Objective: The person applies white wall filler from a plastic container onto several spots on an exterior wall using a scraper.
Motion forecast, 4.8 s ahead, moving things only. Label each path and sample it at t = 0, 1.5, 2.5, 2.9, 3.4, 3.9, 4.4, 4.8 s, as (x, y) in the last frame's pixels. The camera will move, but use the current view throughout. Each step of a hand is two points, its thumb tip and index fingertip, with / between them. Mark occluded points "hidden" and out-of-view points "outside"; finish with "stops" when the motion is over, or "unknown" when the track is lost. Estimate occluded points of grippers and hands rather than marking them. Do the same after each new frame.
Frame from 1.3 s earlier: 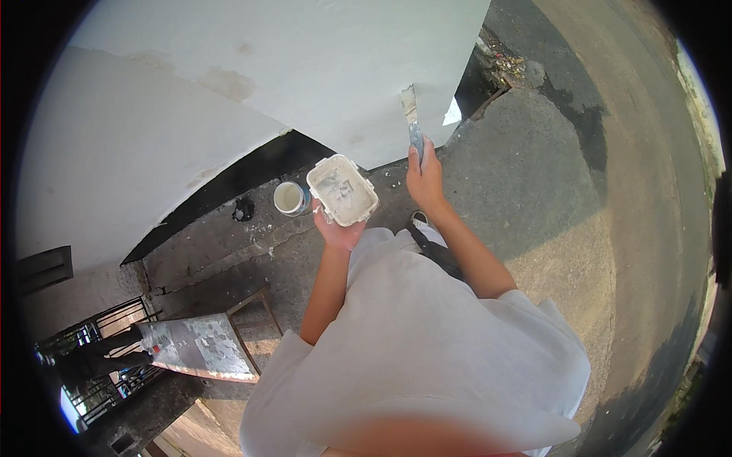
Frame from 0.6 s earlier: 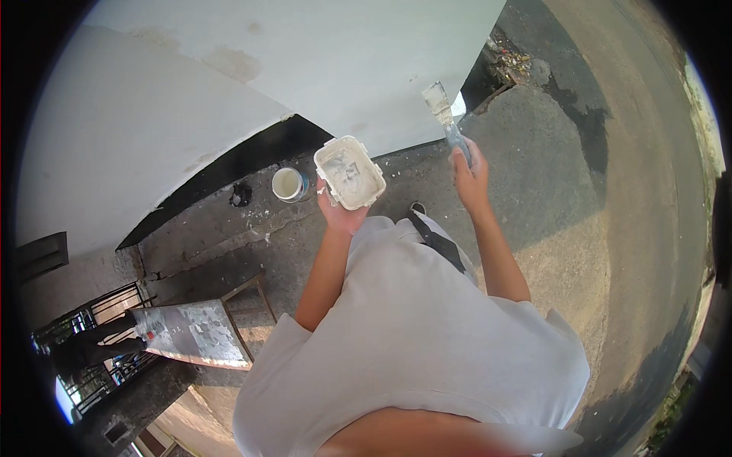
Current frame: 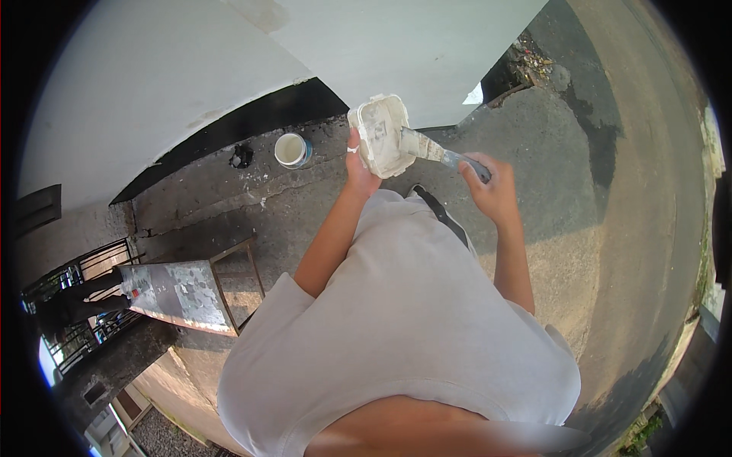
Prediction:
white rectangular plastic filler container: (382, 136) (372, 131) (368, 125) (373, 125) (379, 130) (389, 126) (390, 124) (380, 123)
scraper with gray-blue handle: (444, 157) (449, 135) (461, 137) (463, 139) (442, 141) (440, 151) (408, 164) (398, 165)
left hand: (348, 125)/(380, 112) (338, 120)/(370, 106) (330, 131)/(354, 105) (336, 125)/(360, 103) (344, 121)/(377, 106) (355, 110)/(390, 102) (356, 103)/(398, 96) (343, 102)/(389, 94)
right hand: (463, 164)/(464, 161) (478, 150)/(469, 143) (499, 143)/(479, 157) (490, 149)/(479, 152) (461, 161)/(466, 149) (451, 174)/(458, 168) (419, 183)/(423, 182) (411, 182)/(418, 180)

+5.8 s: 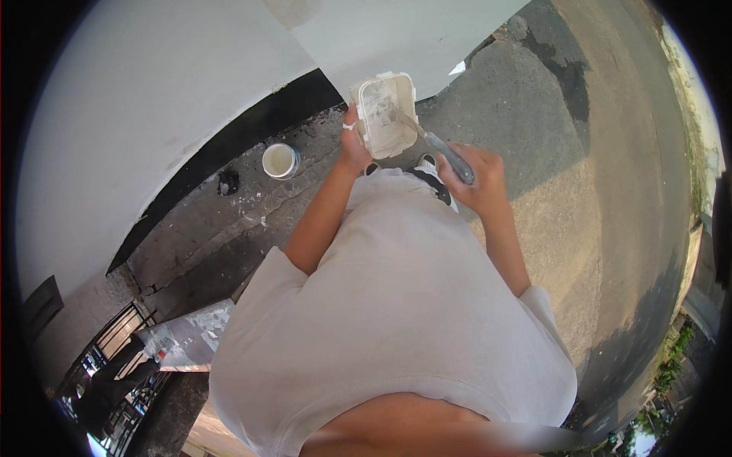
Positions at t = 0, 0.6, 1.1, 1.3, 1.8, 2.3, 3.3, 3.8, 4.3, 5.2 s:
white rectangular plastic filler container: (387, 115) (384, 116) (389, 118) (393, 119) (379, 112) (371, 116) (368, 116) (365, 114) (366, 112) (367, 106)
scraper with gray-blue handle: (427, 136) (434, 128) (431, 117) (430, 121) (471, 104) (459, 76) (457, 55) (463, 54) (449, 43) (453, 45)
left hand: (348, 100)/(383, 86) (349, 102)/(382, 91) (354, 103)/(388, 94) (364, 100)/(395, 99) (348, 100)/(374, 95) (342, 103)/(366, 99) (339, 105)/(361, 100) (338, 104)/(359, 99) (338, 101)/(358, 96) (339, 95)/(360, 91)
right hand: (441, 160)/(446, 151) (447, 143)/(452, 141) (442, 125)/(446, 127) (439, 128)/(442, 131) (492, 123)/(483, 123) (463, 87)/(458, 91) (463, 56)/(458, 64) (481, 62)/(474, 70) (459, 39)/(454, 52) (465, 35)/(460, 48)

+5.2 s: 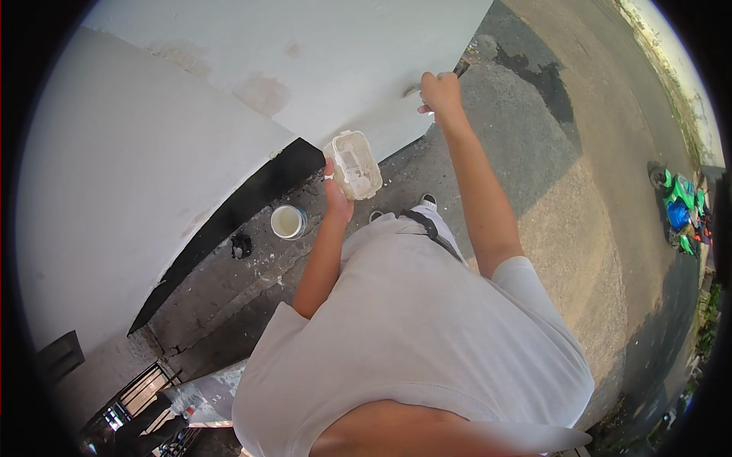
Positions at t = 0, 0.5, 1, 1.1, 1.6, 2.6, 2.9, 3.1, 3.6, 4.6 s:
scraper with gray-blue handle: (416, 90) (428, 107) (442, 112) (441, 122) (421, 100) (422, 99) (422, 109) (403, 93) (424, 116) (414, 88)
right hand: (425, 78)/(424, 92) (438, 105)/(434, 117) (452, 116)/(443, 120) (454, 132)/(446, 132) (425, 101)/(423, 108) (437, 102)/(430, 112) (425, 104)/(422, 110) (409, 75)/(408, 82) (430, 112)/(428, 119) (422, 81)/(421, 88)

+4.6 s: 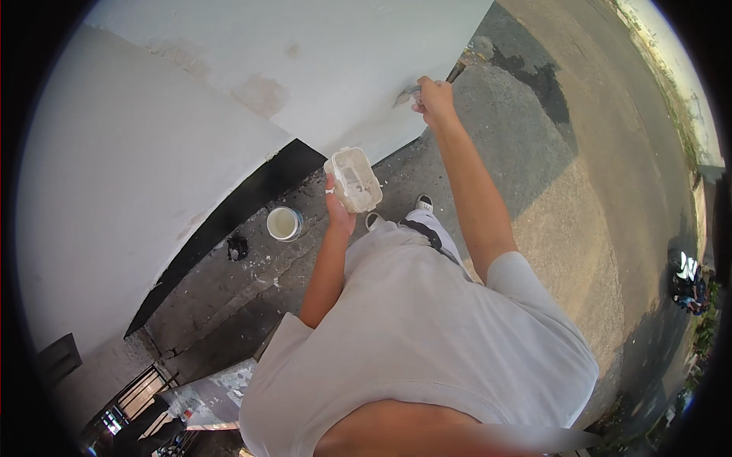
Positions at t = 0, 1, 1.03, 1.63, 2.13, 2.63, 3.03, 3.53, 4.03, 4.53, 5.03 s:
white rectangular plastic filler container: (353, 179) hidden hidden hidden (351, 189) (351, 187) (352, 186) (370, 186) (371, 193) stops
scraper with gray-blue handle: (411, 91) (417, 86) (416, 84) (419, 104) (424, 101) (428, 85) (423, 74) (412, 73) (394, 57) (387, 63) (373, 66)
right hand: (419, 84)/(418, 91) (422, 92)/(422, 82) (421, 89)/(422, 79) (432, 109)/(429, 98) (440, 105)/(437, 92) (447, 89)/(445, 74) (436, 75)/(434, 60) (427, 74)/(422, 56) (406, 57)/(400, 41) (398, 63)/(394, 49) (378, 68)/(374, 55)

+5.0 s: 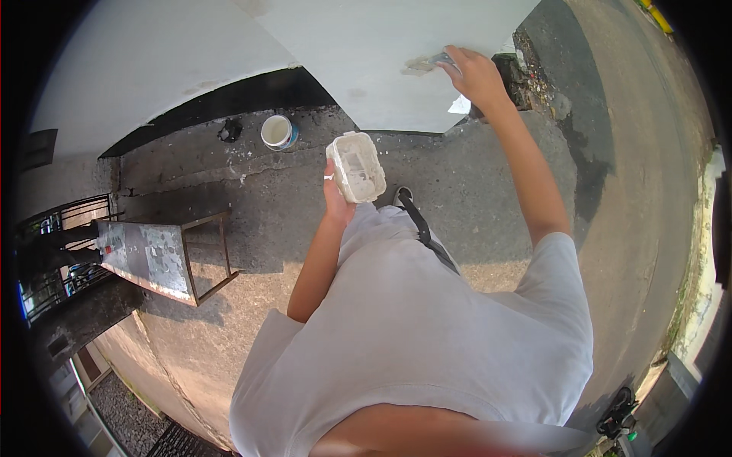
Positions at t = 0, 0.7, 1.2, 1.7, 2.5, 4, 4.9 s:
white rectangular plastic filler container: (357, 167) (353, 168) (293, 167) (251, 200) (288, 201) (390, 162) (330, 125)
scraper with gray-blue handle: (437, 59) (467, 76) (318, 191) (277, 245) (298, 234) (465, 164) (474, 82)
left hand: (327, 160)/(352, 148) (323, 161)/(348, 148) (254, 177)/(283, 143) (223, 220)/(238, 180) (253, 207)/(282, 175) (358, 161)/(385, 141) (297, 126)/(324, 107)
right hand: (440, 65)/(447, 50) (474, 87)/(482, 78) (351, 205)/(357, 185) (307, 267)/(283, 264) (304, 257)/(303, 253) (484, 185)/(481, 178) (479, 81)/(482, 85)

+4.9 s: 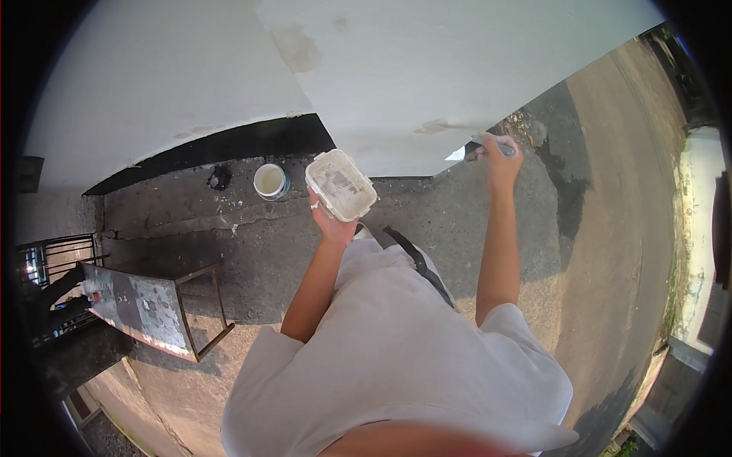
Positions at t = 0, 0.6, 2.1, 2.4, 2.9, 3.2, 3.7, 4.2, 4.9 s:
white rectangular plastic filler container: (341, 185) (332, 176) (344, 232) (305, 244) (204, 281) (182, 285) (143, 258) (124, 226) (107, 210)
scraper with gray-blue handle: (478, 136) (482, 126) (440, 209) (341, 237) (203, 253) (184, 246) (148, 216) (123, 194) (105, 189)
left hand: (307, 187)/(332, 166) (301, 174)/(325, 157) (316, 241)/(333, 213) (279, 258)/(289, 228) (192, 297)/(193, 269) (172, 298)/(170, 271) (136, 275)/(136, 243) (113, 239)/(120, 209) (98, 217)/(108, 195)
right hand: (484, 136)/(486, 138) (485, 120)/(488, 125) (468, 204)/(472, 210) (362, 230)/(366, 224) (213, 248)/(215, 242) (193, 245)/(192, 240) (154, 220)/(151, 214) (122, 199)/(123, 195) (104, 193)/(105, 193)

